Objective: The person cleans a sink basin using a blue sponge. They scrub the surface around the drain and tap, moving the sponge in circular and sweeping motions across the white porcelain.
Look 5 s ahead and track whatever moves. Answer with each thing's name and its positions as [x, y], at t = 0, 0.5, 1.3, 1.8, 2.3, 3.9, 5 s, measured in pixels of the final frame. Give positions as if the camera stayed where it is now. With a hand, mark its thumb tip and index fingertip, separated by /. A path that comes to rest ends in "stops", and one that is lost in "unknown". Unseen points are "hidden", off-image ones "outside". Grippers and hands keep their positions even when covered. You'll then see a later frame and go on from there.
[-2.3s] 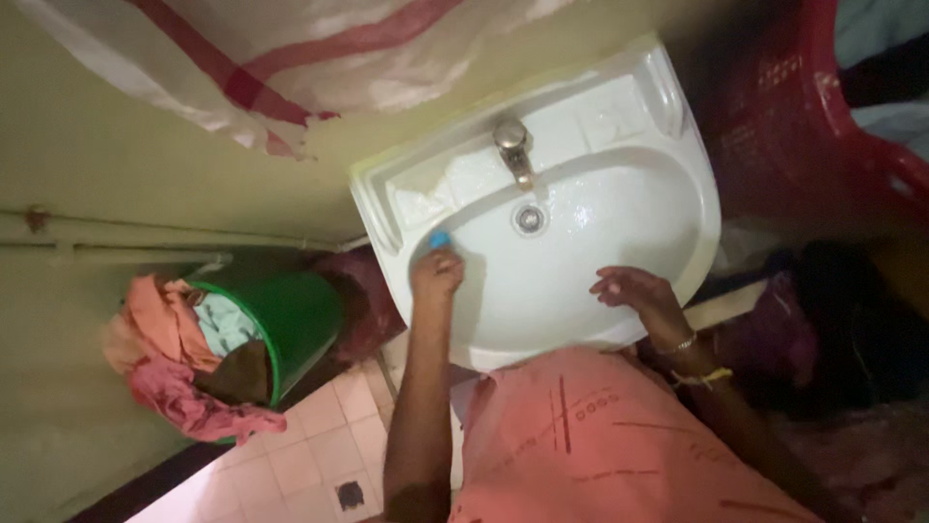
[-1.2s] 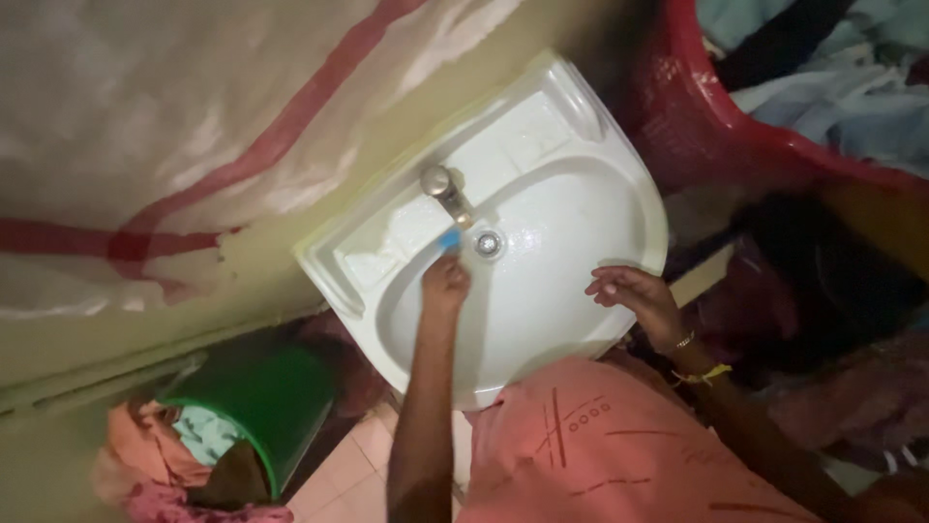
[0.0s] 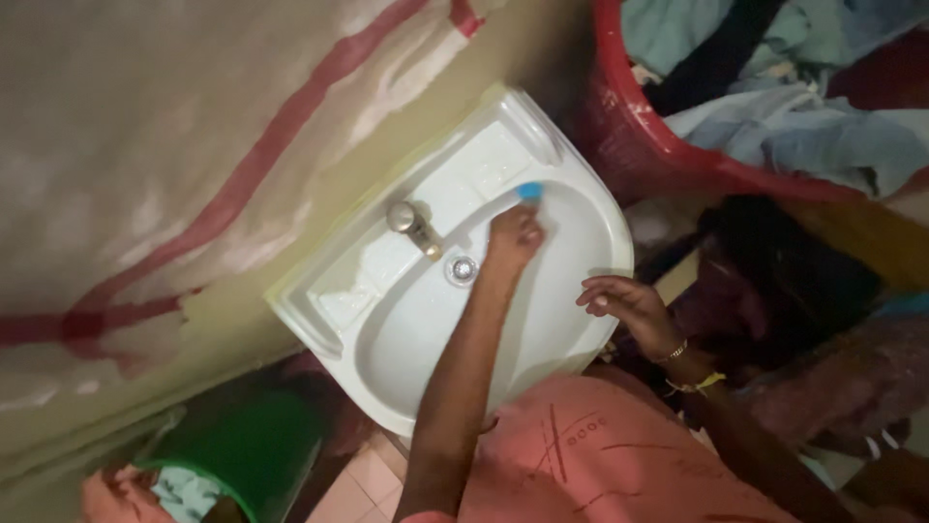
small blue scrub brush: [530, 193] [542, 191] [420, 282] [436, 273] [454, 256] [468, 244] [428, 277]
left hand: [525, 209]/[521, 214] [537, 205]/[541, 206] [423, 291]/[420, 296] [437, 285]/[433, 290] [445, 270]/[445, 275] [466, 250]/[470, 254] [432, 277]/[431, 282]
right hand: [601, 299]/[586, 285] [605, 304]/[591, 291] [615, 299]/[602, 285] [591, 299]/[578, 285] [595, 299]/[585, 286] [610, 307]/[599, 291] [559, 316]/[550, 300]

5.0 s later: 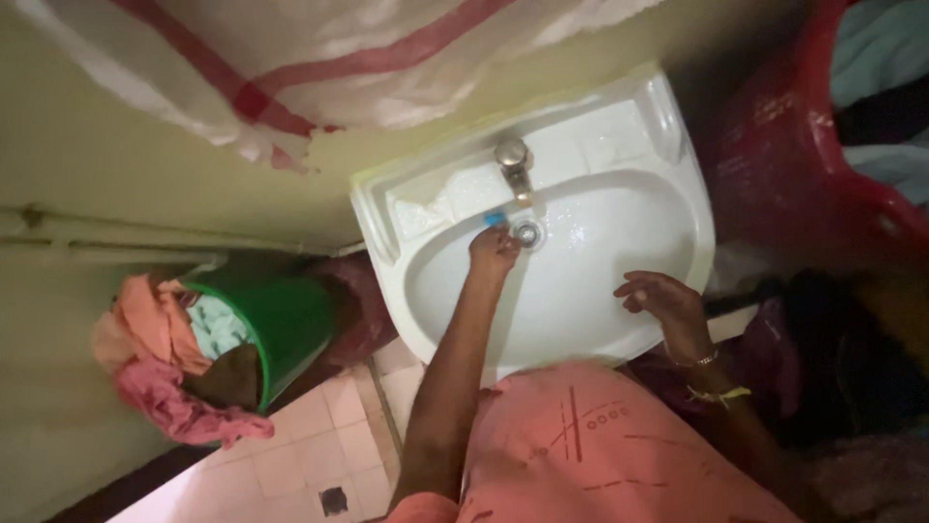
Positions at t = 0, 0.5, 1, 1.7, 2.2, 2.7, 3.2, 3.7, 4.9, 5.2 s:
small blue scrub brush: [495, 221] [438, 248] [423, 260] [425, 269] [515, 214] [560, 198] [509, 217] [530, 206] [593, 189] [607, 181]
left hand: [498, 222]/[496, 226] [432, 269]/[431, 271] [423, 277]/[422, 279] [421, 278]/[422, 275] [503, 226]/[501, 230] [555, 203]/[552, 208] [500, 223]/[499, 226] [526, 220]/[531, 223] [586, 197]/[583, 197] [598, 194]/[600, 197]
right hand: [636, 292]/[629, 276] [636, 294]/[627, 279] [629, 294]/[623, 279] [636, 292]/[627, 280] [658, 302]/[651, 286] [647, 298]/[640, 283] [664, 307]/[657, 291] [669, 311]/[662, 291] [653, 278]/[644, 266] [637, 249]/[620, 251]

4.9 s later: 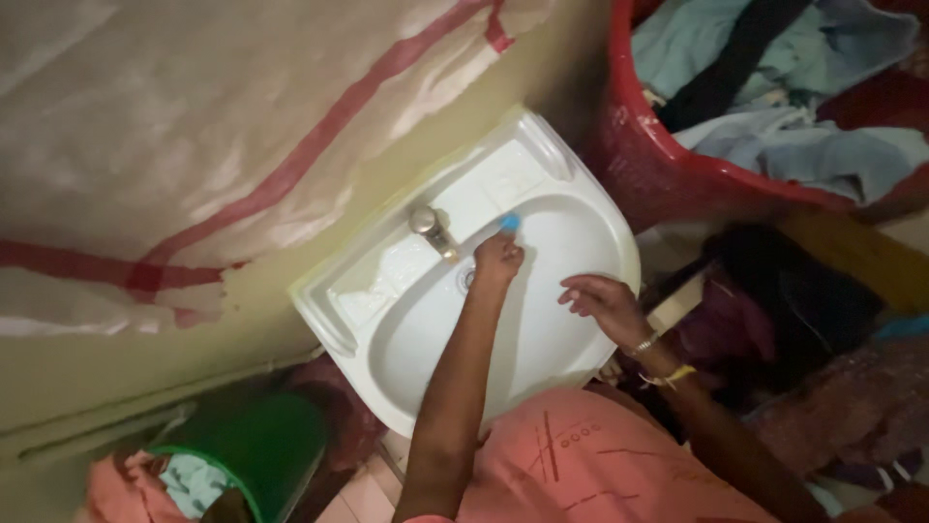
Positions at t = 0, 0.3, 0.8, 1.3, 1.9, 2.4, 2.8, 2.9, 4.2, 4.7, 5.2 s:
small blue scrub brush: [509, 224] [518, 214] [521, 215] [535, 217] [516, 155] [471, 200] [476, 184] [469, 187] [482, 191] [437, 206] [506, 168]
left hand: [507, 233]/[503, 234] [514, 228]/[516, 230] [525, 228]/[530, 234] [502, 262]/[513, 263] [441, 309]/[435, 295] [440, 258]/[409, 216] [452, 257]/[414, 214] [450, 256]/[416, 214] [427, 251]/[413, 212] [428, 254]/[422, 213] [436, 254]/[417, 212]
right hand: [574, 293]/[565, 285] [552, 271]/[541, 276] [533, 233]/[527, 240] [548, 244]/[536, 252] [542, 177]/[545, 183] [504, 210]/[508, 213] [503, 191]/[499, 189] [497, 199]/[492, 199] [499, 209]/[497, 211] [464, 203]/[463, 202] [519, 190]/[524, 192]

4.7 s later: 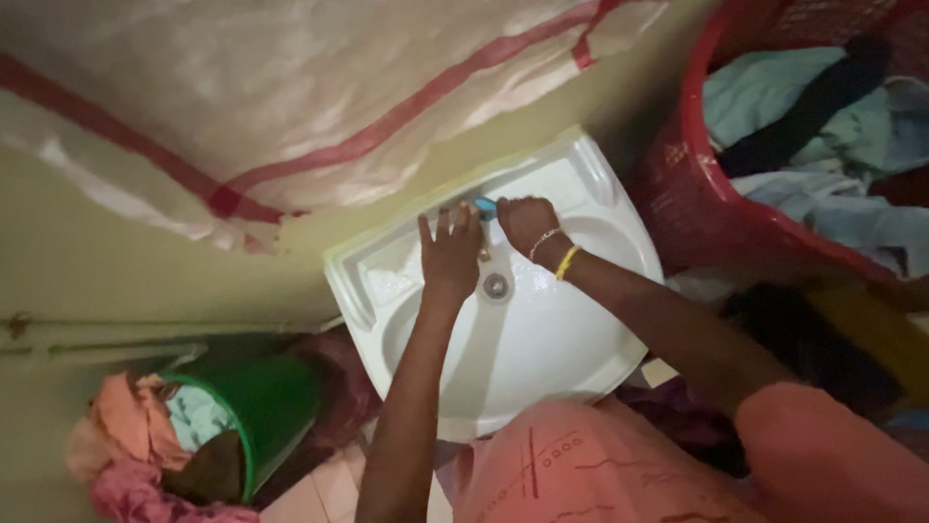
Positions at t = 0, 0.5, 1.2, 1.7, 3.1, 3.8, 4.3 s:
small blue scrub brush: [486, 208] [559, 187] [522, 219] [571, 208] [548, 228] [520, 241] [550, 231]
left hand: [471, 250]/[475, 209] [478, 251]/[470, 207] [471, 246]/[470, 204] [472, 244]/[471, 202] [482, 238]/[479, 202] [476, 243]/[475, 204] [481, 234]/[478, 201]
right hand: [513, 211]/[511, 209] [567, 210]/[571, 213] [548, 237]/[547, 242] [590, 223]/[588, 226] [531, 237]/[538, 245] [519, 258]/[525, 262] [534, 247]/[540, 253]

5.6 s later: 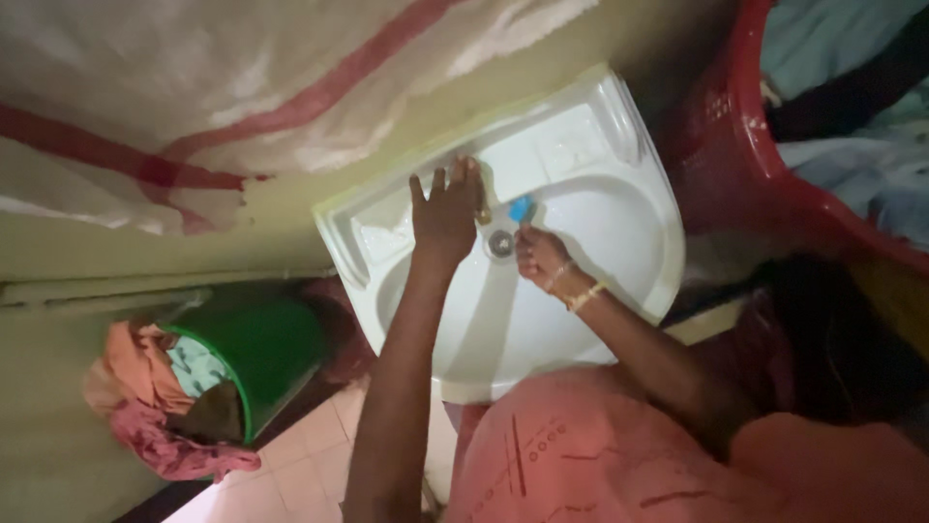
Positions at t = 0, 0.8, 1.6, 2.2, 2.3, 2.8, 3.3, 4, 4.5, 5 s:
small blue scrub brush: [520, 211] [591, 189] [506, 232] [442, 323] [466, 327] [501, 327] [523, 316] [607, 209] [623, 222] [614, 212]
left hand: [460, 209]/[470, 159] [465, 206]/[472, 160] [446, 220]/[463, 177] [376, 321]/[355, 296] [371, 324]/[350, 301] [444, 328]/[428, 288] [490, 329]/[469, 285] [479, 332]/[456, 297] [483, 329]/[460, 297] [484, 330]/[464, 297]
right hand: [522, 225]/[523, 240] [586, 200]/[589, 212] [523, 245]/[520, 241] [476, 337]/[477, 336] [498, 331]/[495, 327] [529, 334]/[518, 327] [544, 317]/[546, 308] [632, 225]/[634, 223] [635, 246]/[648, 241] [622, 242]/[628, 245]

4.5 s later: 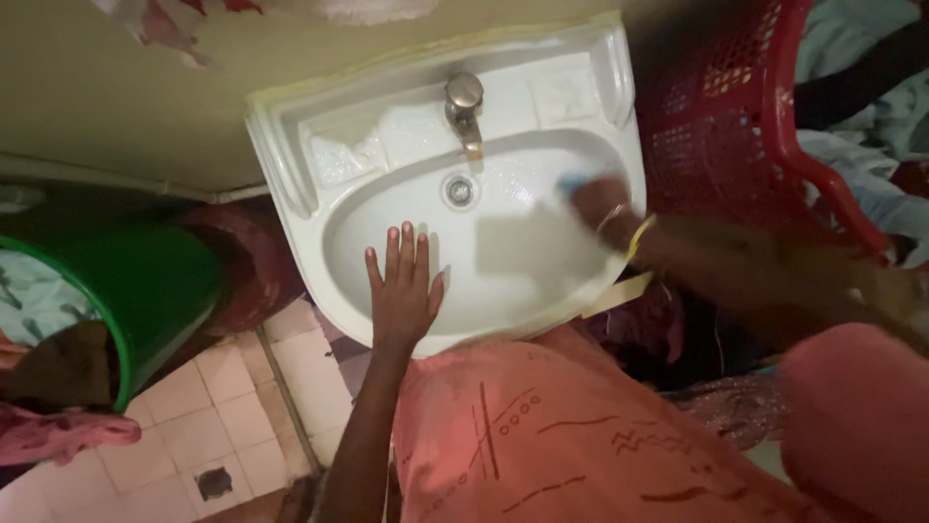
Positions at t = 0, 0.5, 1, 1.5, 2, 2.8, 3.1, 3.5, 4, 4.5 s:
small blue scrub brush: [570, 186] [559, 177] [544, 182] [504, 247] [445, 263] [521, 289] [506, 277] [582, 233] [428, 297] [503, 283]
left hand: [440, 274]/[420, 236] [439, 276]/[422, 238] [434, 278]/[415, 241] [429, 278]/[413, 240] [427, 280]/[409, 242] [424, 278]/[407, 243] [426, 278]/[407, 242] [423, 279]/[403, 242] [417, 277]/[399, 239] [390, 276]/[368, 236]
right hand: [579, 211]/[589, 208] [562, 207]/[566, 212] [555, 200]/[558, 209] [512, 250]/[523, 246] [465, 265]/[461, 251] [556, 285]/[553, 284] [525, 283]/[517, 278] [588, 243]/[591, 246] [455, 307]/[459, 308] [504, 293]/[495, 280]

